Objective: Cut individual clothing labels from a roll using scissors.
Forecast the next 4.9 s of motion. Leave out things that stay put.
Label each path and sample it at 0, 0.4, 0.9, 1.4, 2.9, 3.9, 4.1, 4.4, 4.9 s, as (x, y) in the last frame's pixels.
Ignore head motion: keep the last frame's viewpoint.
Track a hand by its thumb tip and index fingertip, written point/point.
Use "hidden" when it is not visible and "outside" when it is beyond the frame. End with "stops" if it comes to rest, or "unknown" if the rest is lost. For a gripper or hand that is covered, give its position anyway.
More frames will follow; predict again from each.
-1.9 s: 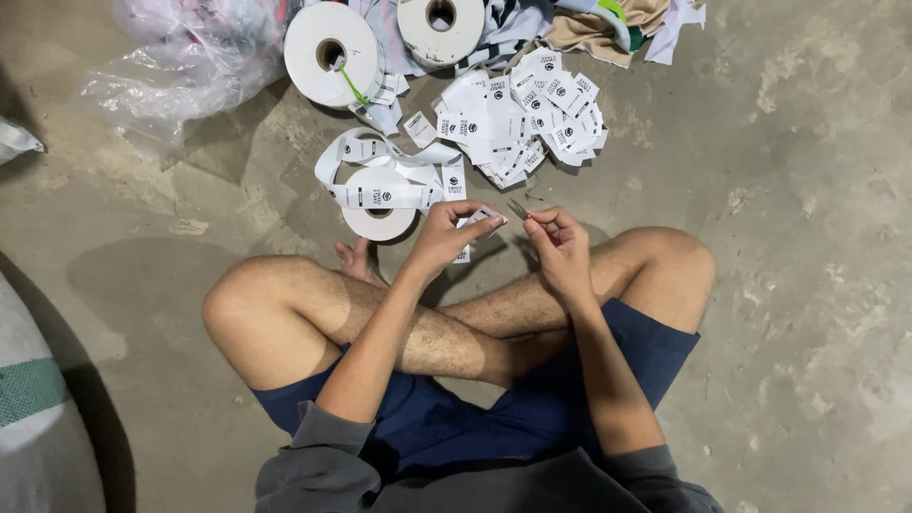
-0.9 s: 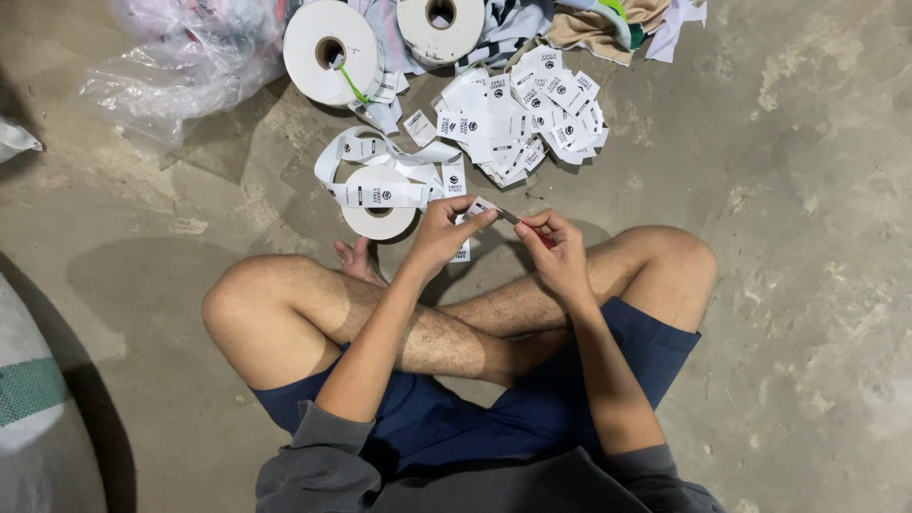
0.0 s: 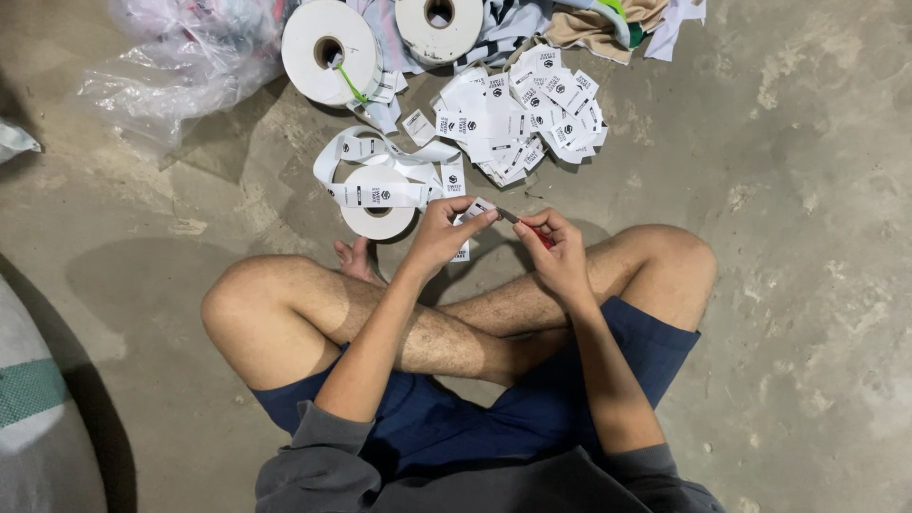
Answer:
red-handled thread snips: (524, 225) (531, 209) (537, 206) (574, 190) (565, 164) (532, 162) hidden hidden hidden
white printed clothing label: (477, 211) (479, 215) (496, 221) (534, 185) (558, 141) hidden hidden hidden hidden
white printed clothing label: hidden hidden hidden hidden hidden hidden hidden (524, 126) (515, 142)
left hand: (490, 212)/(489, 209) (494, 217)/(489, 212) (507, 235)/(503, 232) (475, 235)/(476, 220) (488, 237)/(498, 190) (493, 241)/(492, 210) (495, 244)/(497, 209) (495, 245)/(495, 207) (486, 230)/(483, 197)
right hand: (515, 222)/(517, 219) (532, 215)/(530, 210) (529, 213)/(524, 218) (560, 187)/(555, 190) (560, 171)/(569, 168) (525, 169)/(525, 155) (521, 161)/(526, 144) (521, 166)/(524, 144) (549, 157)/(536, 149)

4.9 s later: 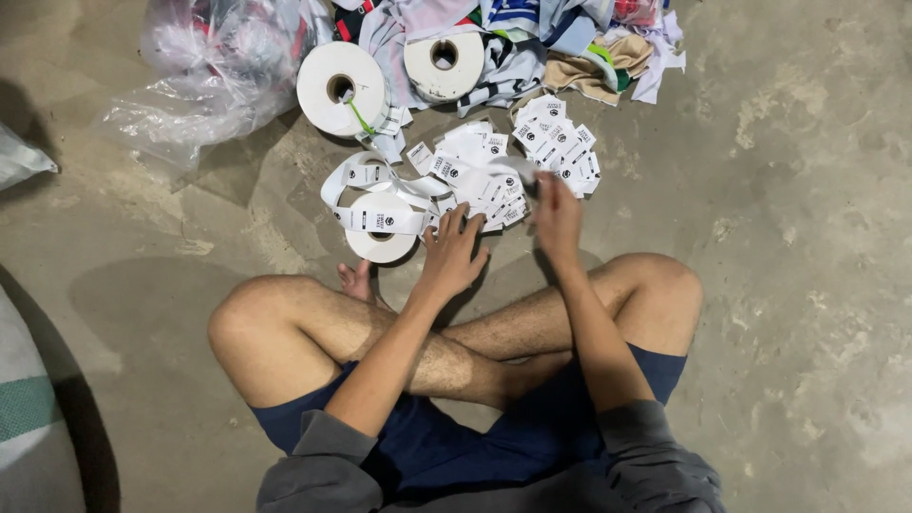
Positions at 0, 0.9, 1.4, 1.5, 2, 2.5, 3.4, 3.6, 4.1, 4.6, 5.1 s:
red-handled thread snips: hidden (595, 175) (504, 232) (488, 242) (467, 257) (500, 239) (523, 225) (532, 225) (538, 234) (543, 238) (527, 255)
long white printed label strip: (406, 204) (406, 204) (401, 188) (401, 185) (392, 190) (391, 199) (417, 213) stops
white printed clothing label: (513, 170) (565, 153) hidden hidden hidden hidden hidden hidden hidden hidden hidden
left hand: (485, 251)/(482, 220) (485, 273)/(488, 257) (443, 230)/(449, 211) (434, 240)/(441, 215) (432, 230)/(445, 191) (446, 217)/(454, 200) (490, 238)/(488, 230) (477, 234)/(490, 241) (492, 240)/(497, 213) (496, 241)/(497, 221) (487, 241)/(486, 211)
right hand: (544, 184)/(532, 176) (590, 177)/(573, 166) (501, 245)/(493, 250) (476, 251)/(474, 253) (460, 271)/(468, 271) (464, 234)/(487, 247) (483, 241)/(519, 253) (490, 243)/(526, 250) (493, 237)/(534, 252) (495, 245)/(536, 260) (502, 262)/(522, 271)

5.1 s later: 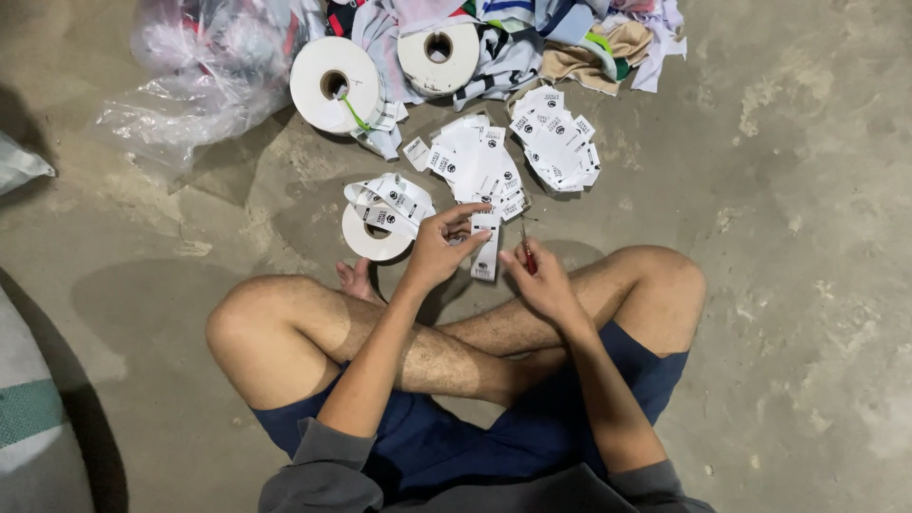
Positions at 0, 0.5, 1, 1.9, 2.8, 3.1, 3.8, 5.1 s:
left hand: (486, 238)/(485, 207) (501, 245)/(503, 217) (501, 258)/(506, 230) (504, 260)/(512, 232) stops
right hand: (502, 258)/(522, 268) (525, 254)/(513, 243) (516, 256)/(510, 249) (520, 254)/(514, 245) (517, 259)/(511, 249) stops

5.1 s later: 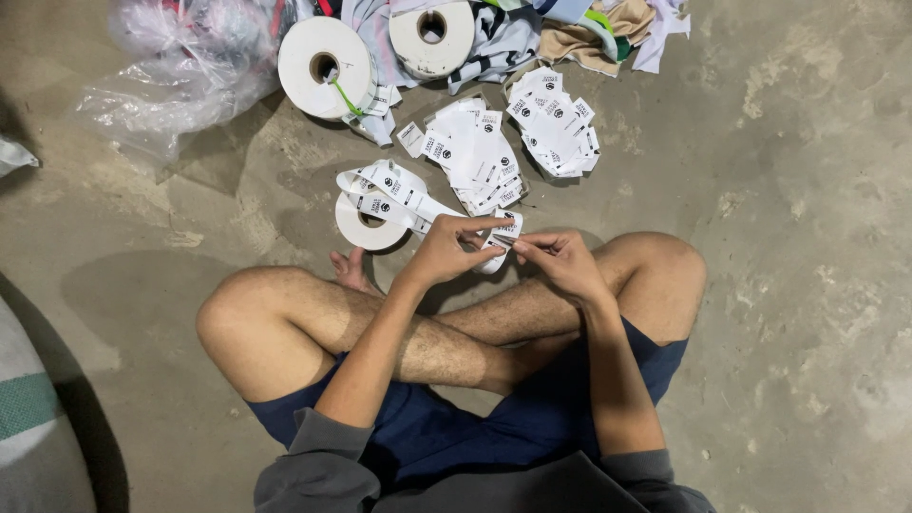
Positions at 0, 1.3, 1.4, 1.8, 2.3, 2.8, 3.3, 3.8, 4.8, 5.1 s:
red-handled thread snips: (514, 242) (519, 236) (534, 233) (560, 219) (580, 141) (540, 190) (563, 227) (550, 231) (525, 241) (518, 245)
long white printed label strip: (416, 202) (414, 203) (409, 201) (401, 199) (362, 182) (402, 190) (435, 179) (430, 173) (438, 174) (440, 177)
white printed clothing label: hidden (494, 250) (488, 242) (509, 232) (542, 139) hidden hidden hidden hidden hidden
left hand: (503, 256)/(513, 222) (505, 254)/(512, 217) (499, 244)/(504, 202) (496, 236)/(492, 194) (317, 175)/(309, 164) (459, 215)/(425, 176) (503, 239)/(481, 187) (493, 234)/(487, 193) (497, 253)/(502, 221) (500, 257)/(506, 226)
right hand: (514, 245)/(508, 240) (514, 239)/(509, 233) (524, 233)/(517, 232) (535, 221)/(534, 228) (552, 132)/(549, 135) (527, 178)/(520, 206) (514, 234)/(554, 246) (499, 235)/(539, 248) (523, 244)/(516, 237) (512, 245)/(507, 235)

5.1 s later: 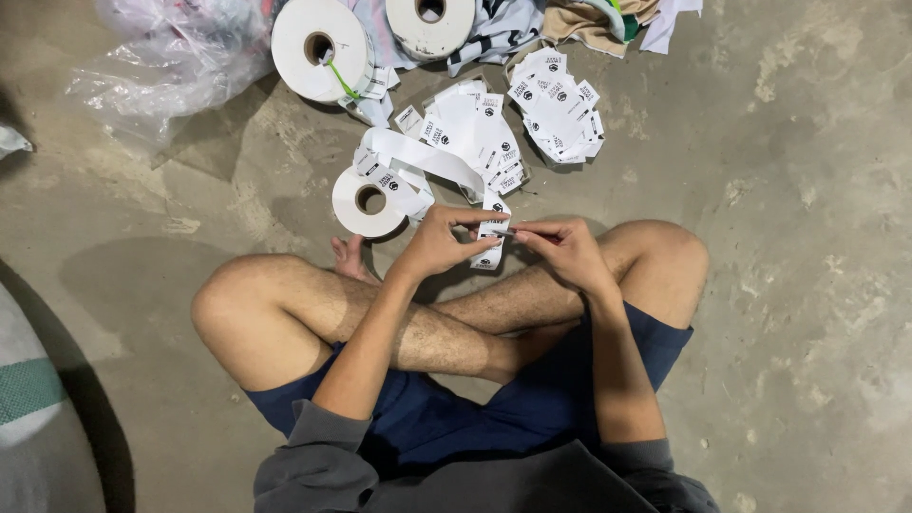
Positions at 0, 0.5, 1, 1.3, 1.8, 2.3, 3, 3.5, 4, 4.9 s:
red-handled thread snips: (519, 234) (516, 235) (516, 236) (517, 236) (514, 238) (513, 238) (559, 203) (603, 134) (548, 197) (529, 216)
long white printed label strip: (439, 162) (440, 166) (439, 167) (439, 167) (441, 170) (440, 170) (422, 156) (414, 151) (441, 164) (459, 192)
white printed clothing label: hidden hidden hidden hidden (492, 258) (492, 259) (513, 218) (568, 127) hidden hidden
left hand: (500, 245)/(507, 214) (501, 247)/(512, 217) (502, 248)/(511, 217) (502, 248)/(511, 217) (509, 256)/(520, 224) (509, 256)/(519, 222) (490, 219)/(490, 177) (461, 188)/(449, 155) (514, 229)/(503, 171) (495, 215)/(495, 201)
right hand: (513, 233)/(508, 223) (513, 234)/(509, 224) (513, 235)/(507, 226) (512, 233)/(507, 226) (508, 237)/(501, 229) (508, 239)/(502, 237) (531, 204)/(532, 213) (585, 129)/(580, 144) (527, 193)/(525, 220) (511, 224)/(512, 240)

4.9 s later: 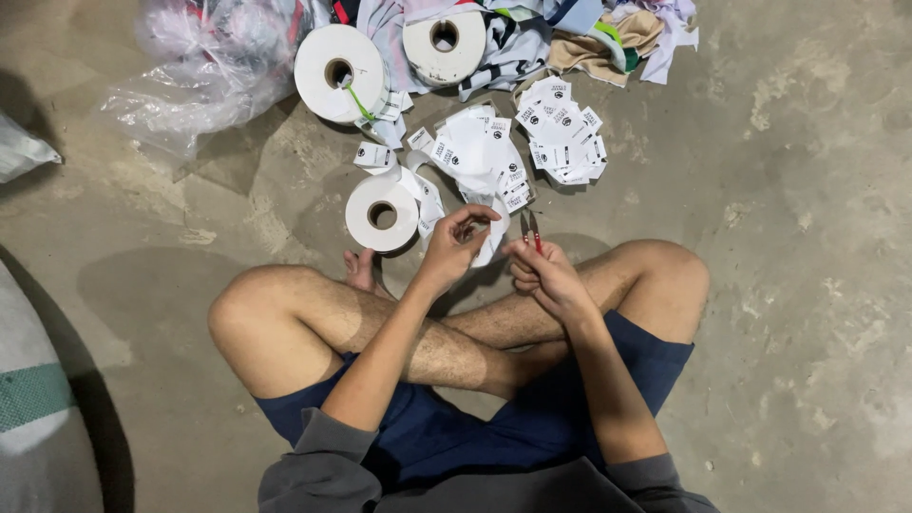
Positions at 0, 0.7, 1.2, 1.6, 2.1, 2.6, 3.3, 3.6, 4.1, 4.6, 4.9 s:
red-handled thread snips: (532, 234) (532, 239) (533, 236) (544, 242) (541, 250) (540, 253) (529, 257) stops
long white printed label strip: (465, 209) (469, 203) (448, 206) (444, 198) (444, 202) stops
left hand: (499, 232)/(499, 218) (493, 223)/(503, 213) (503, 242)/(506, 220) (494, 240)/(496, 217) (503, 250)/(502, 225) (508, 260)/(515, 234) (509, 266)/(517, 241) (510, 267)/(518, 241) (511, 269)/(519, 242) (515, 271)/(524, 243) (516, 273)/(526, 246)
right hand: (514, 241)/(515, 257) (497, 245)/(512, 258) (488, 242)/(504, 251) (536, 233)/(523, 232) (527, 250)/(520, 240) (524, 258)/(518, 245) (525, 260)/(516, 251) (525, 260)/(516, 252) (523, 259)/(514, 253) (522, 261)/(512, 257) (519, 262)/(508, 259)

